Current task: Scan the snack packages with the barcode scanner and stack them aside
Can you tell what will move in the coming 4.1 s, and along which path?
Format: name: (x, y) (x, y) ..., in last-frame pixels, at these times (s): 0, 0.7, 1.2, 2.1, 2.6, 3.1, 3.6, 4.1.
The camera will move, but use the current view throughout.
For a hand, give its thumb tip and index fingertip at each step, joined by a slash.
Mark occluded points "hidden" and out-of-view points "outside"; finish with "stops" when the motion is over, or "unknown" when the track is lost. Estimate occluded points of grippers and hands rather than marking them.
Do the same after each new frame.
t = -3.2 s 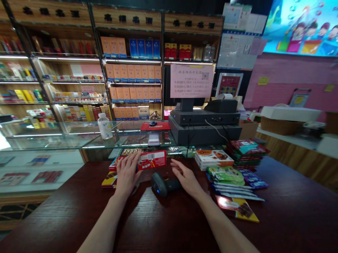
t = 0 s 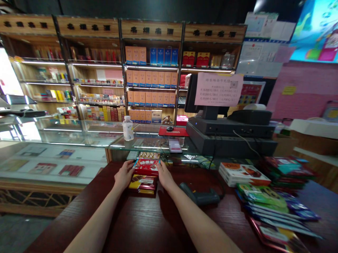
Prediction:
left hand: (134, 168)/(133, 162) (135, 168)/(133, 162) (134, 168)/(133, 162) (155, 165)/(156, 162) (169, 177)/(170, 172) (175, 189)/(176, 180) (175, 186)/(175, 175) (183, 178)/(184, 171)
right hand: (158, 162)/(158, 160) (156, 165)/(158, 162) (158, 165)/(160, 162) (183, 162)/(178, 163) (209, 175)/(202, 175) (229, 185)/(219, 184) (227, 183)/(218, 181) (231, 181)/(224, 176)

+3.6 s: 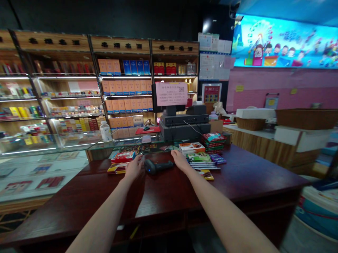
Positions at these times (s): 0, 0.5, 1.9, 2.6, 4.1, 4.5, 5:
white and orange Dove chocolate box: (192, 147) (192, 147) (189, 146) (174, 143) (148, 148) (150, 148) (152, 149)
left hand: (141, 162)/(142, 156) (146, 155)/(148, 152) (183, 151)/(182, 147) (166, 147)/(166, 143) (139, 155)/(136, 147) (140, 157)/(137, 147) (143, 157)/(137, 144)
right hand: (172, 152)/(169, 153) (177, 151)/(175, 150) (195, 145)/(197, 146) (181, 142)/(182, 142) (161, 154)/(160, 143) (162, 152)/(161, 143) (161, 156)/(161, 143)

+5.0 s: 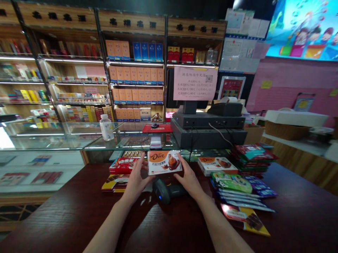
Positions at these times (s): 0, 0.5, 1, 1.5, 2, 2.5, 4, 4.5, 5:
white and orange Dove chocolate box: (165, 162) (162, 163) (153, 164) stops
dark handheld barcode scanner: (167, 191) (167, 191) (167, 191) (167, 191) (167, 191) (167, 191) (181, 182) (181, 182) (172, 193)
left hand: (152, 174)/(144, 154) (153, 177)/(145, 156) (153, 171)/(139, 155) (156, 170)/(139, 157) (147, 168)/(147, 161) stops
right hand: (178, 174)/(177, 154) (178, 172)/(173, 156) (174, 169)/(168, 159) (164, 173)/(160, 160) (169, 169)/(167, 157) (174, 180)/(168, 167) (188, 192)/(182, 164) (188, 192)/(183, 163) (181, 202)/(171, 176)

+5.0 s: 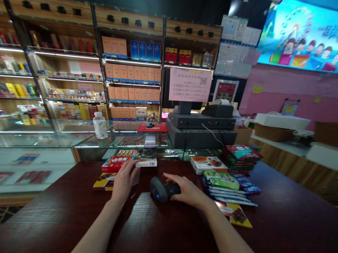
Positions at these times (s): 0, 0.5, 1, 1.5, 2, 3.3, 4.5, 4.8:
white and orange Dove chocolate box: (145, 162) (143, 160) (159, 163) (159, 162) (161, 161) (159, 155) (151, 150) (134, 152)
left hand: (138, 167)/(139, 161) (134, 164)/(134, 159) (143, 166)/(142, 160) (141, 166)/(140, 156) (147, 171)/(142, 155) (140, 167)/(138, 155) (133, 164)/(132, 152) (115, 165)/(115, 154)
right hand: (172, 199)/(164, 174) (172, 182)/(168, 168) (181, 164)/(179, 159) (181, 163)/(179, 161) (180, 165)/(179, 161) (177, 169)/(177, 156) (167, 165)/(169, 151) (149, 164)/(152, 151)

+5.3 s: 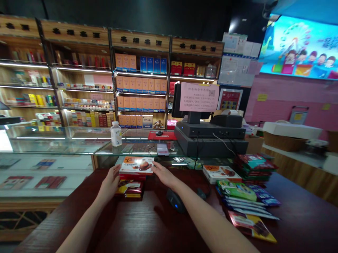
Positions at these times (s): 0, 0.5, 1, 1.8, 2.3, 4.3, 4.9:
white and orange Dove chocolate box: (222, 172) (222, 172) (222, 172) (222, 172) (222, 172) (214, 171) (199, 166)
left hand: (120, 175)/(120, 166) (119, 176)/(119, 166) (119, 177)/(119, 166) (118, 175)/(119, 164) (147, 168)/(150, 160) unknown
right hand: (151, 167)/(151, 162) (148, 165)/(148, 162) (147, 165)/(148, 162) (153, 163)/(152, 160) (179, 165)/(176, 163) (231, 171)/(228, 168) (217, 171)/(213, 165)

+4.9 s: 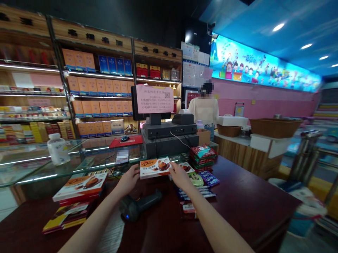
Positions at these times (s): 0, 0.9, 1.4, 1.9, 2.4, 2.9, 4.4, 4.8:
white and orange Dove chocolate box: (155, 167) (134, 168) (133, 169) (137, 170) (134, 175) (132, 176) (118, 179) (119, 180)
dark handheld barcode scanner: (137, 206) (137, 206) (137, 206) (137, 206) (137, 206) (137, 206) (145, 193) (150, 187)
left hand: (138, 174)/(140, 165) (117, 182)/(115, 175) (116, 185)/(114, 176) (119, 187)/(118, 175) (115, 185)/(117, 175) (114, 185)/(115, 171) (111, 187)/(112, 178) (112, 187)/(112, 178)
right hand: (171, 168)/(169, 163) (152, 176)/(151, 165) (152, 178)/(150, 164) (152, 178)/(152, 168) (150, 178)/(149, 171) (151, 177)/(150, 170) (151, 202)/(144, 177) (155, 196)/(150, 172)

